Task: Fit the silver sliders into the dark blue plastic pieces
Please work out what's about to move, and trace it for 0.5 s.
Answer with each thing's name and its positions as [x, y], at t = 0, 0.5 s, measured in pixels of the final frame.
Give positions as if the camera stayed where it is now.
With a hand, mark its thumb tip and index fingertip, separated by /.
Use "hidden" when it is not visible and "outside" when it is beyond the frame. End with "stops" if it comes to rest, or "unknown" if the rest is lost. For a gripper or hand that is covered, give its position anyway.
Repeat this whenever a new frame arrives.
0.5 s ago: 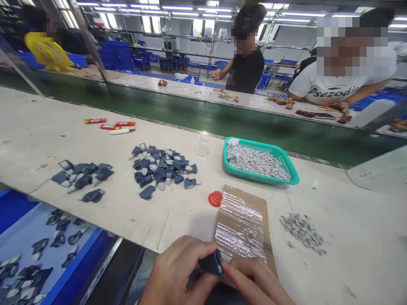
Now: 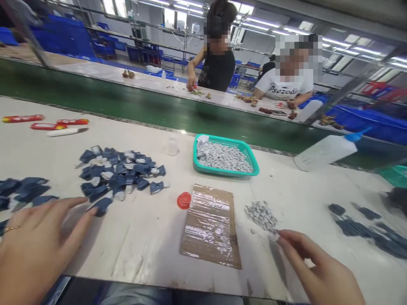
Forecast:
right hand: [283, 242]/[281, 236] [262, 235]/[255, 235]

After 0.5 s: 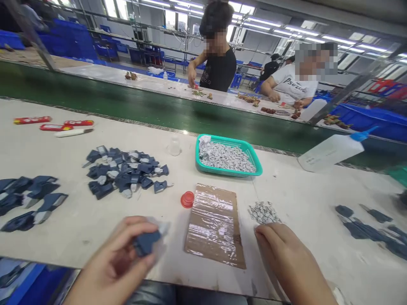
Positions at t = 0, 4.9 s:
right hand: [265, 234]/[258, 234] [265, 244]/[252, 241]

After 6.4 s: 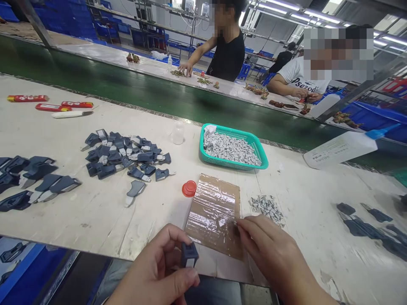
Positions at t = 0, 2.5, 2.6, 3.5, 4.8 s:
dark blue plastic piece: [189, 255] [190, 275] [188, 267] [62, 185] [54, 186]
left hand: [203, 265]/[191, 249] [192, 280]/[196, 261] [194, 274]/[194, 243] [37, 181]/[52, 176] [53, 190]/[60, 176]

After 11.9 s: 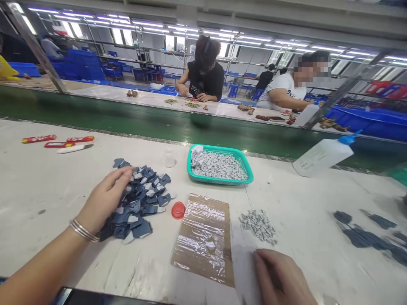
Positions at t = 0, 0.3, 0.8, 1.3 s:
left hand: [129, 169]/[134, 168] [127, 158]/[127, 157] [103, 183]/[107, 175] [98, 242]/[105, 226]
right hand: [257, 259]/[258, 254] [252, 237]/[249, 230] [243, 227]/[242, 227] [242, 235]/[242, 234]

